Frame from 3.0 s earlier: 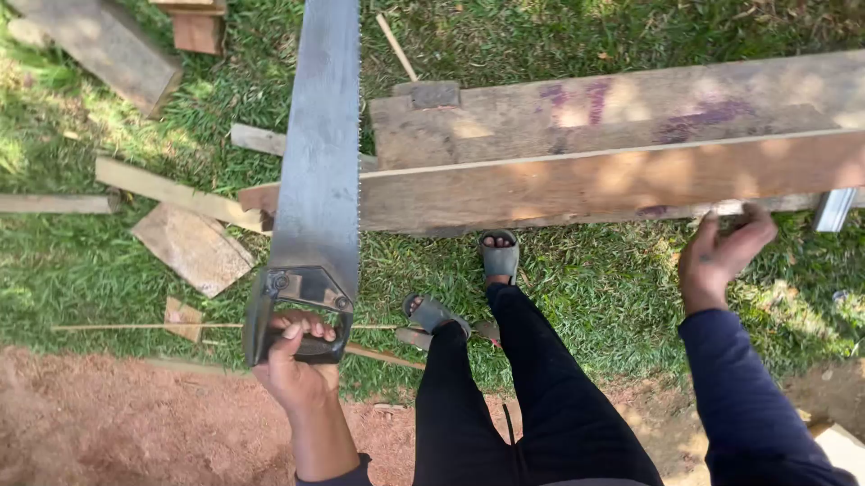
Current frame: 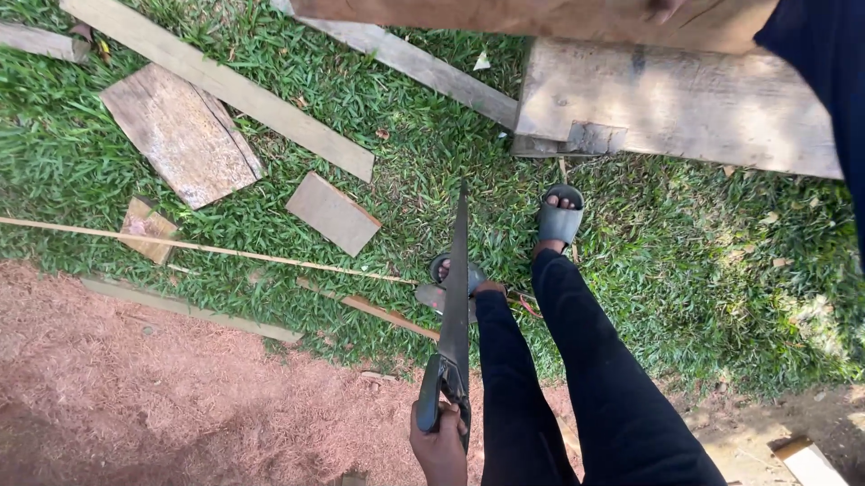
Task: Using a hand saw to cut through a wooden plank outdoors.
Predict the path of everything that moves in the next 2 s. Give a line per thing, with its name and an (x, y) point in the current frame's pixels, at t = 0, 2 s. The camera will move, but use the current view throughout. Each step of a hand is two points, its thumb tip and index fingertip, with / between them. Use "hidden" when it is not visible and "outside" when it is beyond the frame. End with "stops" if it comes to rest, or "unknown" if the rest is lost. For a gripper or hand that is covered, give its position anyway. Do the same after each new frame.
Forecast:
hand saw with dark handle: (454, 317) (352, 204)
long reddish-brown plank with broken end: (554, 18) (649, 2)
left hand: (453, 407)/(447, 409) (451, 398)/(432, 395)
right hand: (544, 199)/(553, 195) (632, 58)/outside

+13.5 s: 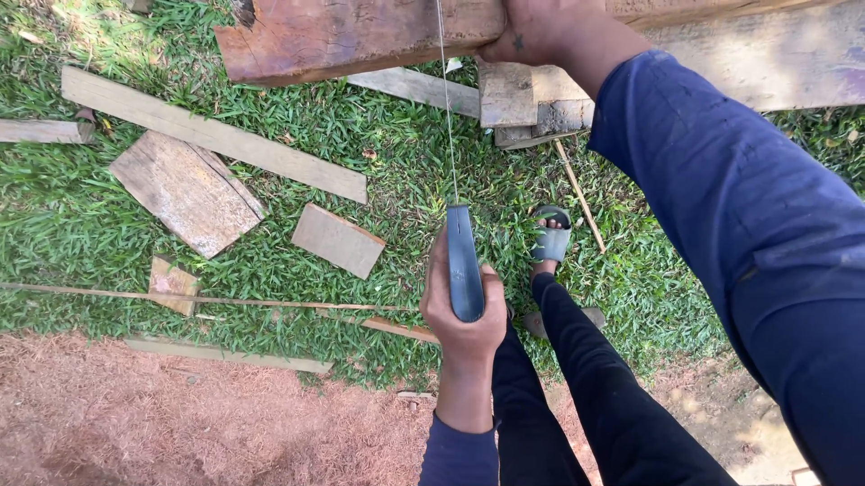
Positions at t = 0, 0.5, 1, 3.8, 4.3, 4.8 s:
hand saw with dark handle: (453, 169) (457, 161) (452, 151) (464, 145) (458, 129) (453, 130)
long reddish-brown plank with broken end: hidden hidden (534, 22) (552, 0) (551, 8) (550, 15)
left hand: (480, 268)/(444, 225) (481, 252)/(449, 208) (480, 243)/(445, 199) (492, 245)/(452, 202) (483, 220)/(448, 175) (481, 219)/(444, 173)

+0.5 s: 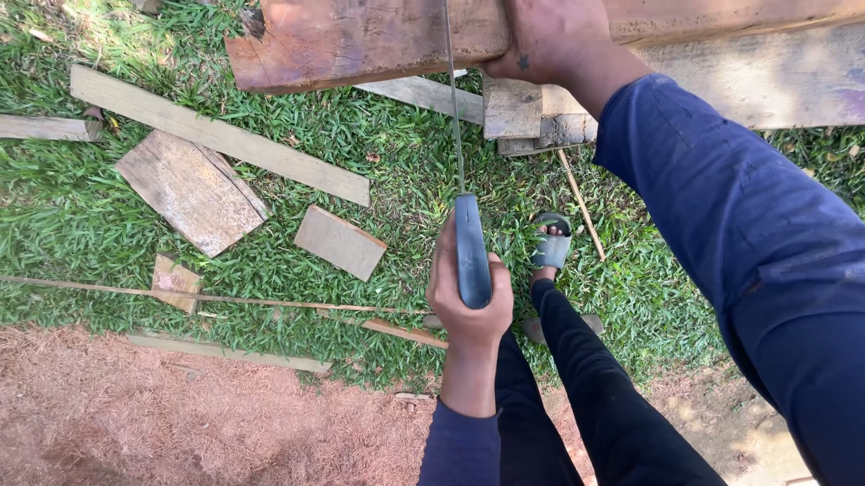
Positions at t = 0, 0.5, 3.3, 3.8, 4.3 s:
hand saw with dark handle: (461, 162) (456, 152) (468, 146) (463, 130) (457, 131)
long reddish-brown plank with broken end: hidden (540, 22) (558, 0) (557, 8) (555, 15)
left hand: (483, 254)/(452, 210) (483, 245)/(448, 201) (495, 247)/(455, 204) (486, 221)/(451, 176) (484, 221)/(448, 174)

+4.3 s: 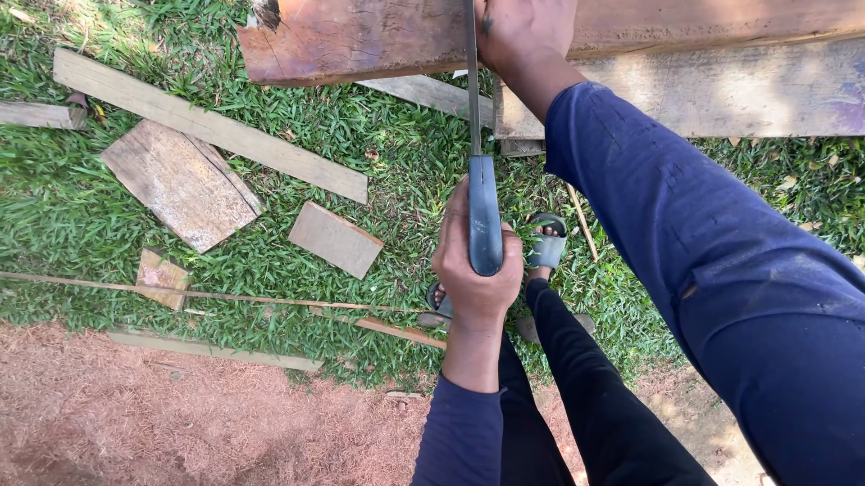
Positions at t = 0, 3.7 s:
hand saw with dark handle: (476, 135) (432, 122)
left hand: (497, 227)/(464, 178) (471, 234)/(434, 200)

